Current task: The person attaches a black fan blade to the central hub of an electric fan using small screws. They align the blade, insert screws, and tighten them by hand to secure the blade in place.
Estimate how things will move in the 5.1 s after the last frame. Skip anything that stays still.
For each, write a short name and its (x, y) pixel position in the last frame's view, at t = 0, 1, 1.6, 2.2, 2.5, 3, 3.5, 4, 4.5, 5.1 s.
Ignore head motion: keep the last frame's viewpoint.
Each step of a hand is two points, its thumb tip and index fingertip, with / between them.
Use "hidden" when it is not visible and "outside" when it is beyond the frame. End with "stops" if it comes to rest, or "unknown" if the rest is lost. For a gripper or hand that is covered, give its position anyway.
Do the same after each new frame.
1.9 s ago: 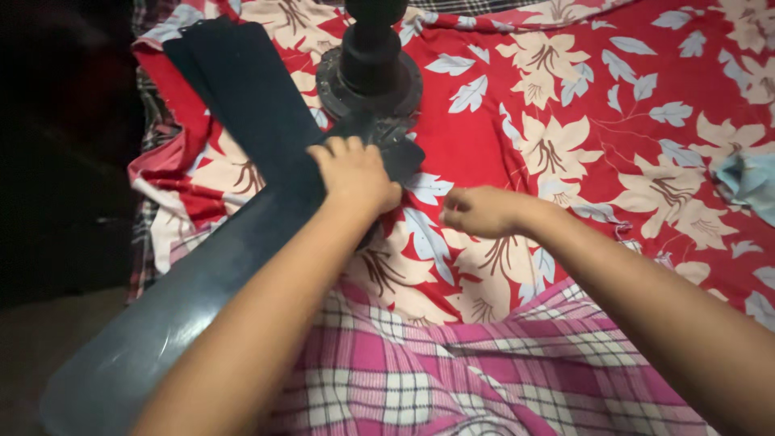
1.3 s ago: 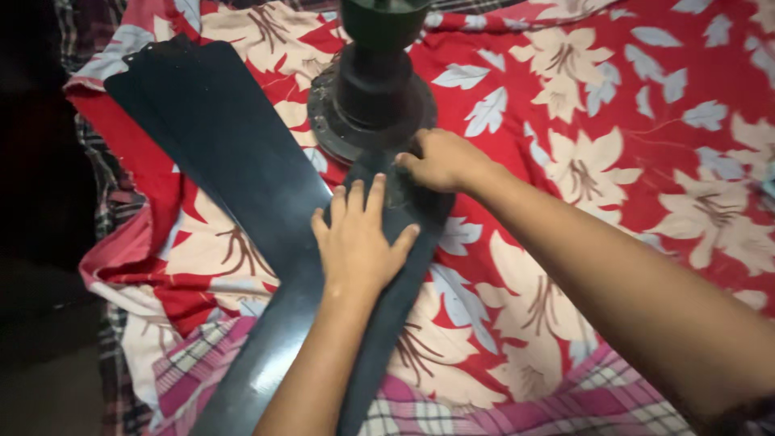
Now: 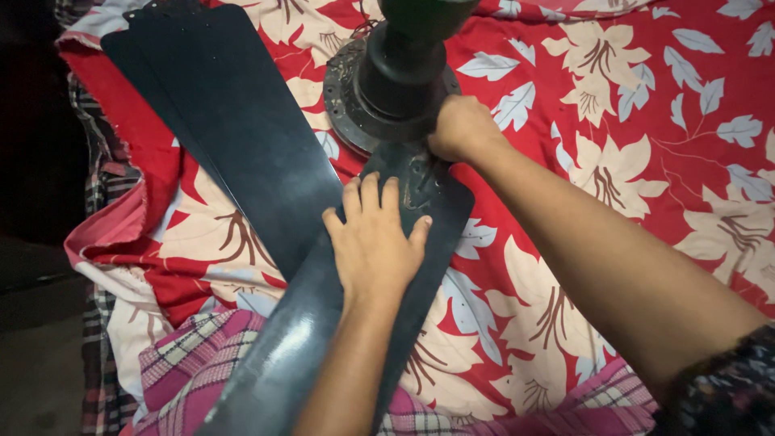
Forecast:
black fan blade with metal bracket: (329, 309) (395, 307) (399, 315) (398, 317) (400, 319) (397, 313) (398, 314) (406, 307) stops
left hand: (428, 221)/(389, 179) (446, 224)/(404, 182) (446, 226)/(404, 185) (445, 224)/(404, 183) (446, 226)/(405, 185) (444, 224)/(405, 184) (444, 225)/(405, 186) (451, 219)/(399, 175) stops
right hand: (438, 139)/(452, 124) (438, 140)/(440, 129) (448, 130)/(462, 135) (433, 139)/(445, 141) (478, 96)/(475, 102) (450, 143)/(441, 133) (428, 134)/(447, 145) (444, 148)/(441, 128) (429, 143)/(443, 139) (444, 145)/(446, 135)

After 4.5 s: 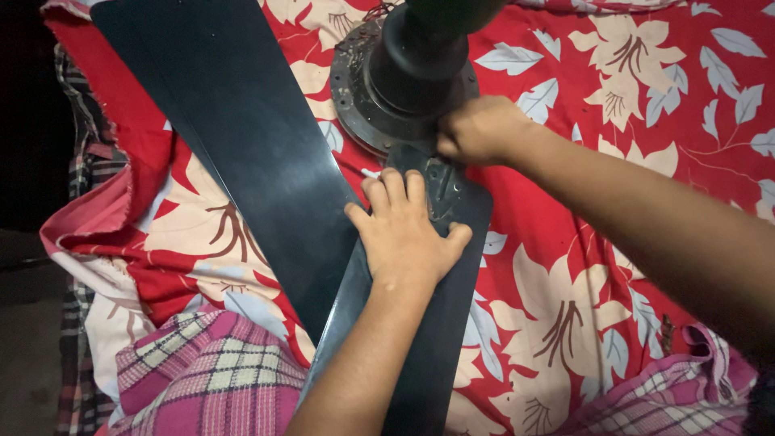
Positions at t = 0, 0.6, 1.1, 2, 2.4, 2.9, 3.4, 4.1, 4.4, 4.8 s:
black fan blade with metal bracket: (402, 315) (406, 316) (404, 313) (403, 314) (401, 312) (400, 317) (401, 324) (526, 353) (545, 340) (530, 336)
left hand: (460, 228)/(405, 176) (463, 227)/(407, 173) (461, 227)/(407, 174) (457, 229)/(405, 177) (457, 228)/(406, 177) (460, 229)/(407, 173) (463, 233)/(413, 177) (497, 248)/(438, 186) (467, 274)/(454, 220) (414, 181)/(396, 173)
right hand: (442, 142)/(457, 137) (459, 145)/(461, 134) (447, 139)/(460, 136) (451, 146)/(459, 135) (451, 145)/(459, 137) (444, 142)/(455, 141) (450, 139)/(451, 134) (526, 243)/(543, 217) (522, 241)/(551, 203) (480, 158)/(489, 131)

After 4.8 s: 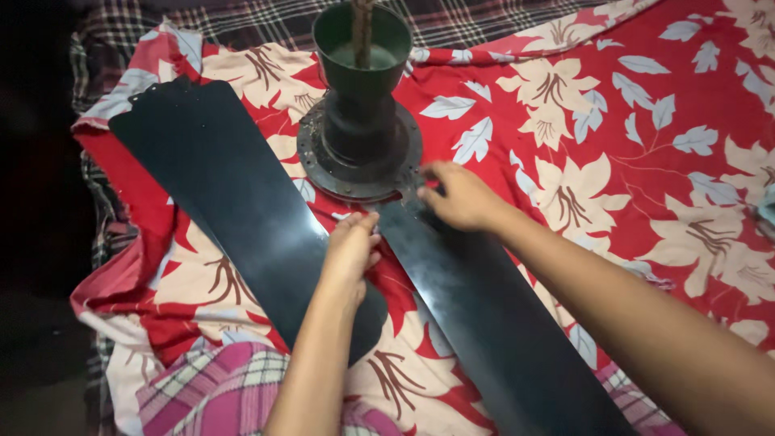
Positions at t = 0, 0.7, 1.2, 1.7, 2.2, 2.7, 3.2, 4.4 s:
black fan blade with metal bracket: (496, 333) (448, 323) (442, 322) (449, 318) (448, 313) (451, 319) (458, 321) (458, 330)
left hand: (374, 219)/(363, 216) (345, 206)/(348, 179) (359, 202)/(358, 188) (348, 205)/(352, 199) (368, 236)/(367, 236) (370, 235)/(361, 231) (375, 236)/(359, 227) (368, 229)/(360, 234)
right hand: (424, 192)/(429, 170) (412, 183)/(417, 199) (392, 203)/(399, 189) (389, 199)/(404, 200) (395, 204)/(394, 186) (389, 199)/(403, 204) (397, 201)/(395, 186) (383, 197)/(397, 194)

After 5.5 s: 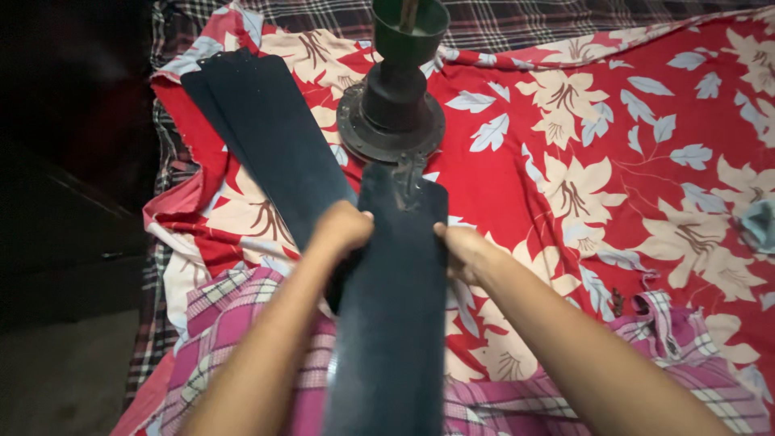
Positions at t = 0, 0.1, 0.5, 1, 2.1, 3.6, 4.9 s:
black fan blade with metal bracket: (390, 315) (363, 315) (353, 301) (363, 281) (370, 289) (457, 306) (454, 291)
left hand: (370, 215)/(353, 231) (354, 211)/(333, 222) (385, 202)/(338, 179) (391, 203)/(343, 176) (396, 202)/(344, 173) (378, 200)/(364, 202) (375, 179)/(369, 184)
right hand: (436, 223)/(416, 239) (427, 240)/(412, 258) (423, 208)/(436, 224) (400, 164)/(406, 155) (394, 171)/(408, 167) (408, 174)/(414, 167) (407, 180)/(409, 174)

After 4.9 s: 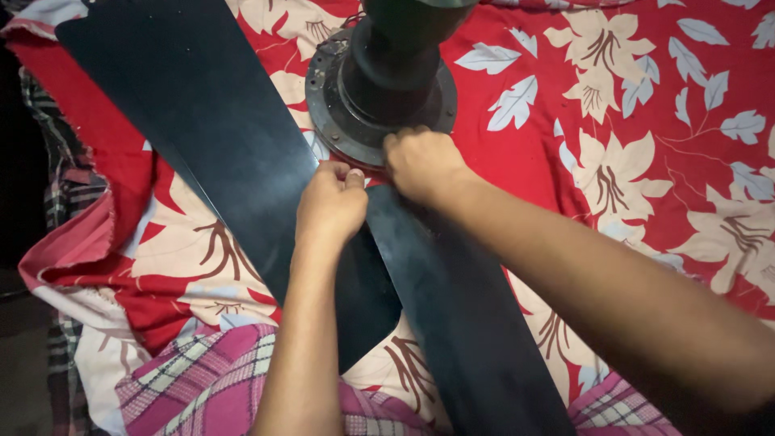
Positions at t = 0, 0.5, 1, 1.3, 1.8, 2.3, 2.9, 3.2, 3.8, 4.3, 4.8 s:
black fan blade with metal bracket: (470, 321) (473, 329) (466, 330) (467, 324) (463, 316) (461, 314) (465, 325) (466, 328) (469, 340) (469, 333) (467, 335)
left hand: (357, 170)/(346, 172) (357, 176)/(345, 178) (357, 178)/(344, 178) (359, 176)/(346, 177) (357, 174)/(345, 175) (358, 173)/(346, 175) (356, 177)/(346, 178) (357, 177)/(344, 179) (345, 181)/(331, 182) (345, 180)/(331, 184) (352, 179)/(338, 179)
right hand: (398, 161)/(400, 150) (397, 160)/(404, 154) (397, 171)/(398, 150) (394, 168)/(401, 158) (391, 171)/(403, 156) (400, 167)/(410, 157) (394, 168)/(402, 164) (393, 166)/(401, 164) (396, 164)/(399, 163) (399, 152)/(409, 161) (455, 152)/(464, 171)

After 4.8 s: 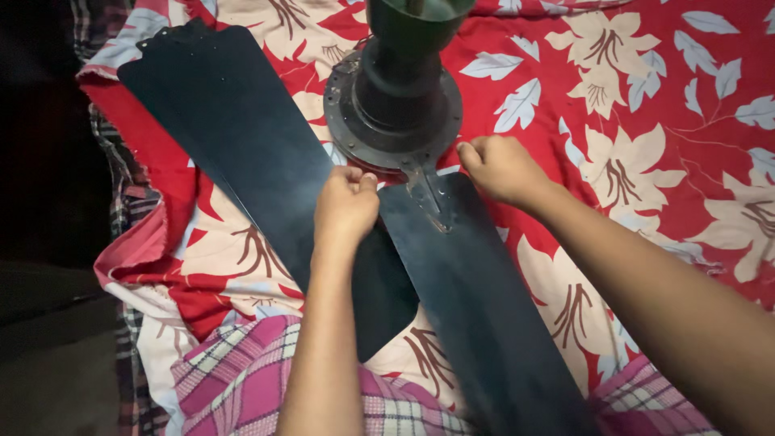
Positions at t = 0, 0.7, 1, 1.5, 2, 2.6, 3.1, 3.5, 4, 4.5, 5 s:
black fan blade with metal bracket: (481, 315) (519, 368) (521, 386) (528, 386) (532, 377) (534, 381) stops
left hand: (370, 176)/(359, 177) (441, 235)/(420, 215) (499, 294)/(482, 269) (529, 305)/(522, 285) (531, 304)/(525, 278) stops
right hand: (463, 147)/(475, 165) (652, 198)/(650, 206) (679, 253)/(679, 255) (658, 289)/(661, 289) (651, 280)/(640, 290) (664, 284)/(665, 296) (653, 301)/(662, 305) (667, 294)/(674, 306) (691, 335)/(704, 329) (685, 314)/(701, 319) (667, 328)/(670, 302)

